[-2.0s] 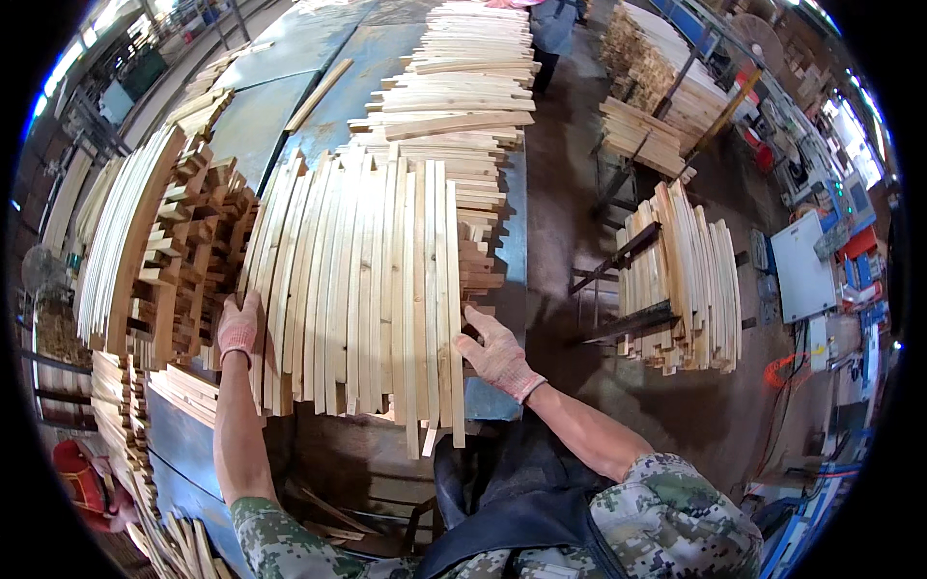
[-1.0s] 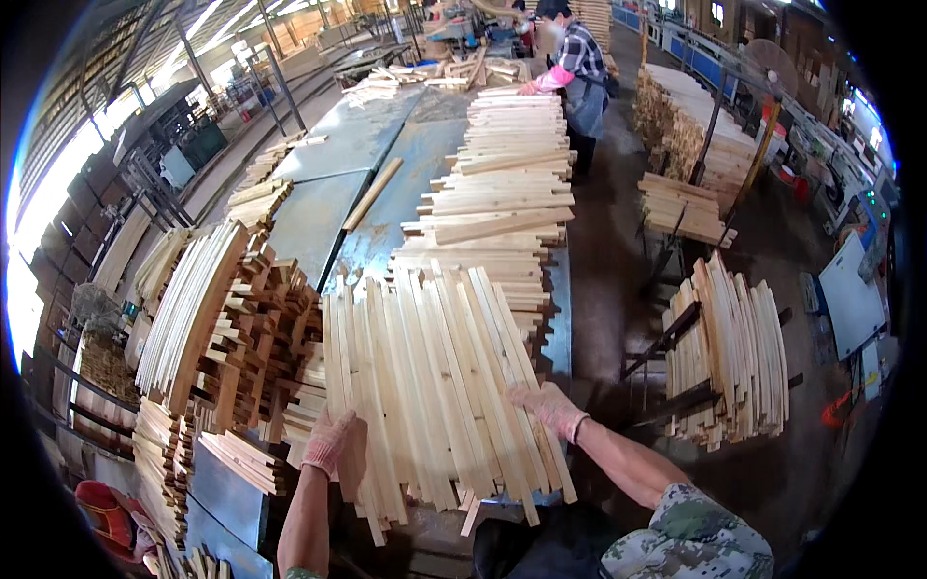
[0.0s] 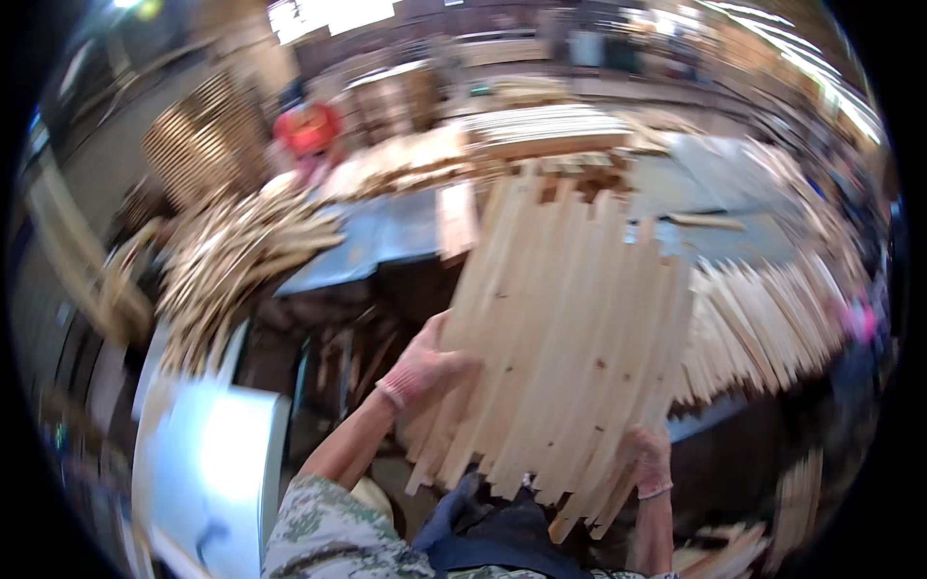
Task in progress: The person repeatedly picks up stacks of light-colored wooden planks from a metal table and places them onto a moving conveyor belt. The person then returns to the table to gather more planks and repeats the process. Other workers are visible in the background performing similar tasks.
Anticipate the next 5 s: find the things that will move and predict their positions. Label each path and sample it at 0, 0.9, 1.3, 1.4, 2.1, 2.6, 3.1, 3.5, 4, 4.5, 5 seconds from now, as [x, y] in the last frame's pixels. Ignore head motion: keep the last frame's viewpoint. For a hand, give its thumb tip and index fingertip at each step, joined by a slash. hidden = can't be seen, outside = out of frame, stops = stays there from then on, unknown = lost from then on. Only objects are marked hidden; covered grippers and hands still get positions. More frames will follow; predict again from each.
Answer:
wide batch of pale wooden planks: [558, 340] [246, 512] [227, 513] [219, 509] [203, 519] [205, 522] stops
left hand: [475, 359]/[461, 317] [227, 549]/[225, 542] [219, 548]/[219, 551] [211, 543]/[214, 552] [202, 578]/outside outside outside [195, 575]/outside stops
right hand: [637, 432]/[633, 420] [300, 489]/[304, 483] [250, 479]/[256, 471] [238, 474]/[244, 462] [193, 481]/[202, 476] [195, 459]/[200, 454] [210, 452]/[203, 446] [209, 442]/[201, 435] stops

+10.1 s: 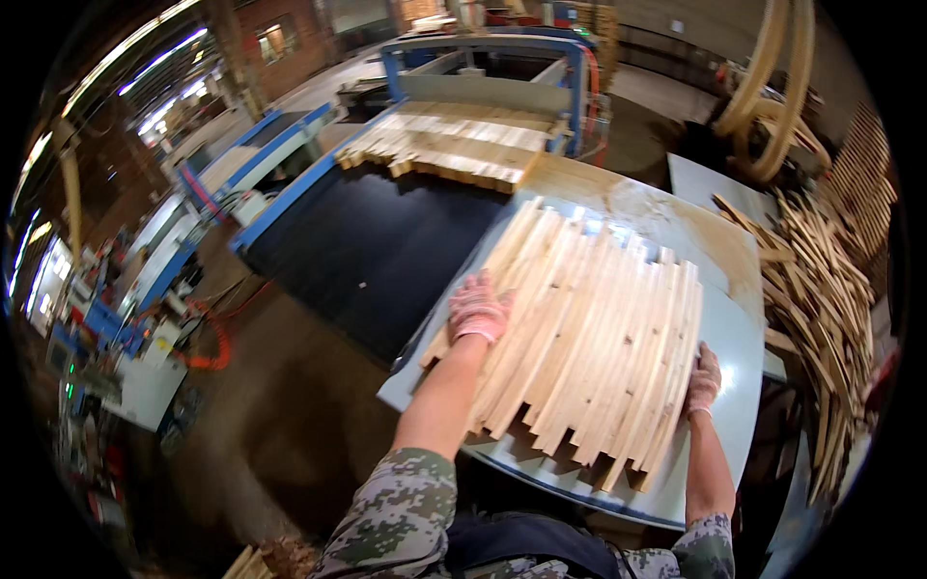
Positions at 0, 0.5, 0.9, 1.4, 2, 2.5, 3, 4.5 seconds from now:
wide batch of pale wooden planks: [597, 339] [593, 345] [590, 344] [590, 345] [594, 349] [594, 345] [594, 346] [402, 253]
narrow row of pale wooden planks: [488, 282] [491, 281] [488, 282] [489, 280] [499, 277] [500, 280] [507, 280] [338, 220]
left hand: [512, 293]/[483, 270] [510, 294]/[481, 271] [509, 294]/[479, 272] [509, 294]/[479, 271] [504, 297]/[476, 271] [502, 295]/[476, 273] [497, 294]/[470, 271] [359, 231]/[347, 216]
right hand: [697, 358]/[703, 345] [692, 358]/[700, 346] [690, 358]/[699, 345] [690, 358]/[699, 346] [688, 356]/[697, 345] [686, 357]/[698, 345] [682, 366]/[685, 359] [463, 277]/[481, 290]

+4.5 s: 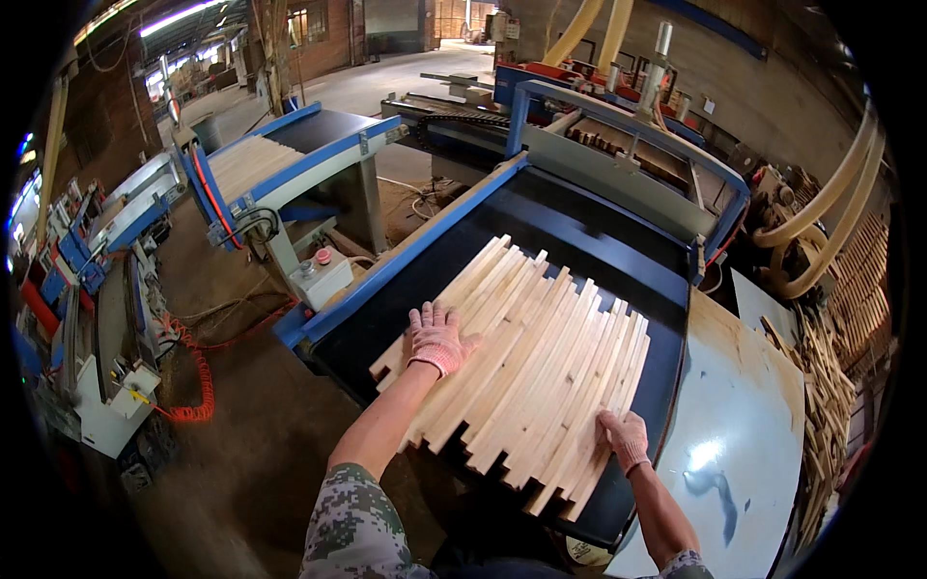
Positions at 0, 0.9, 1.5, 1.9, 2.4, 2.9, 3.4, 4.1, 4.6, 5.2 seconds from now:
wide batch of pale wooden planks: [533, 376] [481, 308] hidden hidden hidden hidden hidden hidden [450, 317] [450, 317]
medium batch of pale wooden planks: hidden hidden hidden hidden hidden hidden hidden hidden [696, 546] [588, 433]
left hand: [476, 336]/[451, 307] [521, 356]/[525, 342] outside outside unknown
right hand: [604, 414]/[610, 423] [527, 507]/[517, 491] outside outside unknown

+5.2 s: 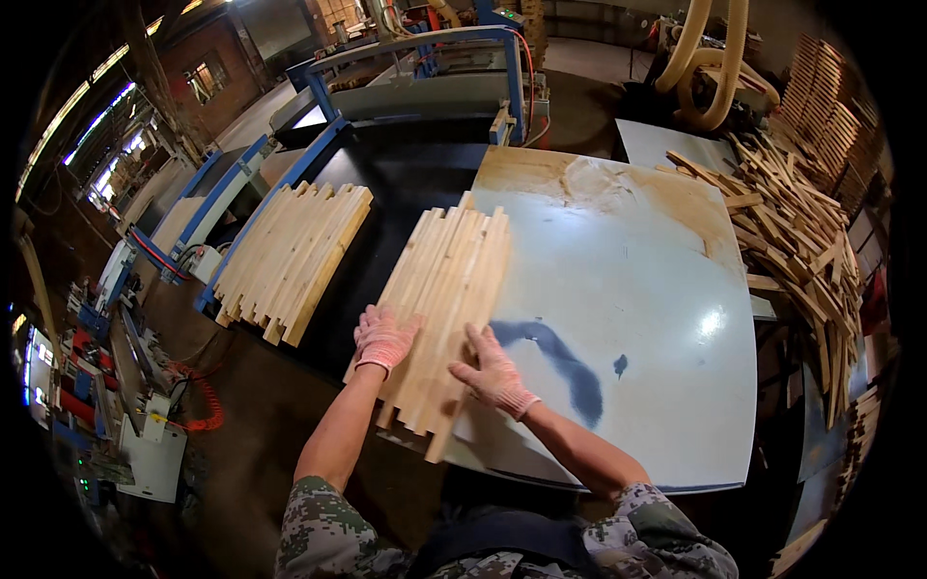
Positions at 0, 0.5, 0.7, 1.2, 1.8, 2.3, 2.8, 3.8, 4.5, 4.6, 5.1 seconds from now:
medium batch of pale wooden planks: [433, 318] [388, 286] [390, 284] [389, 288] hidden hidden hidden hidden [381, 279] stops
small bundle of pale wooden planks: hidden hidden hidden hidden hidden hidden hidden hidden [823, 444] [805, 441] [636, 441]
left hand: [419, 321]/[383, 304] [358, 293]/[328, 279] [360, 289]/[332, 275] [374, 305]/[381, 287] [652, 551]/[658, 544] [730, 520]/[724, 514] [772, 516]/[764, 512] [784, 556]/[787, 536] [781, 512]/[781, 473] [762, 513]/[754, 474] [612, 491]/[586, 460]
right hand: [454, 366]/[476, 323] [366, 332]/[393, 298] [365, 327]/[395, 292] [429, 441]/[433, 418] outside outside [745, 573]/outside [783, 560]/[778, 560] [796, 492]/[799, 475] [780, 489]/[783, 469] [633, 474]/[642, 445]

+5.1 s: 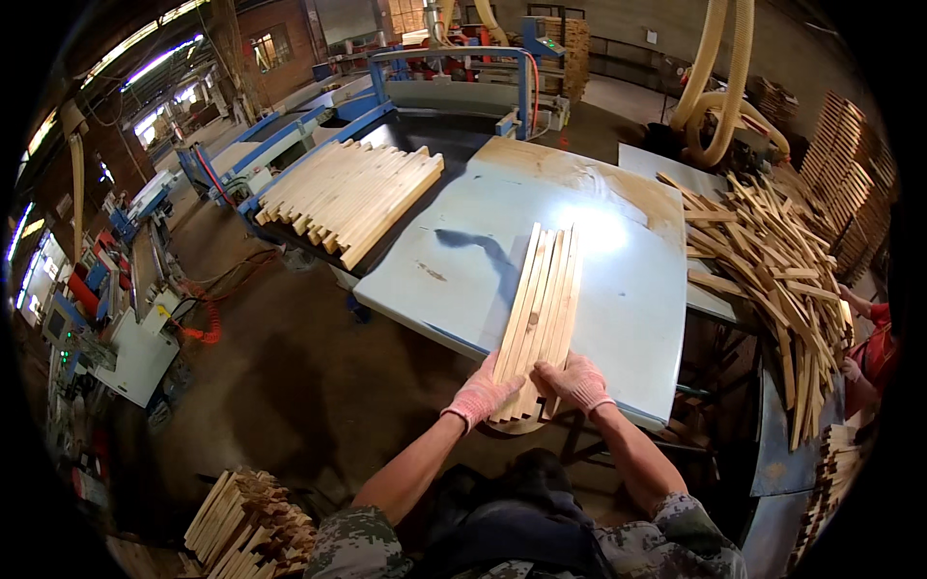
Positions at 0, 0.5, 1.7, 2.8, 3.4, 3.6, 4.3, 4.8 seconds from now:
small bundle of pale wooden planks: [540, 321] [482, 245] [496, 232] [493, 242] [479, 228] stops
left hand: [521, 381]/[506, 351] [446, 295]/[434, 272] [284, 195]/[267, 184] [261, 193]/[249, 180] [293, 324]/[294, 330] [297, 366]/[294, 372] [306, 368]/[309, 370] [309, 377]/[310, 380]
right hand: [541, 365]/[558, 354] [480, 278]/[500, 280] [484, 253]/[519, 233] [478, 266]/[514, 247] [462, 254]/[500, 239] stops

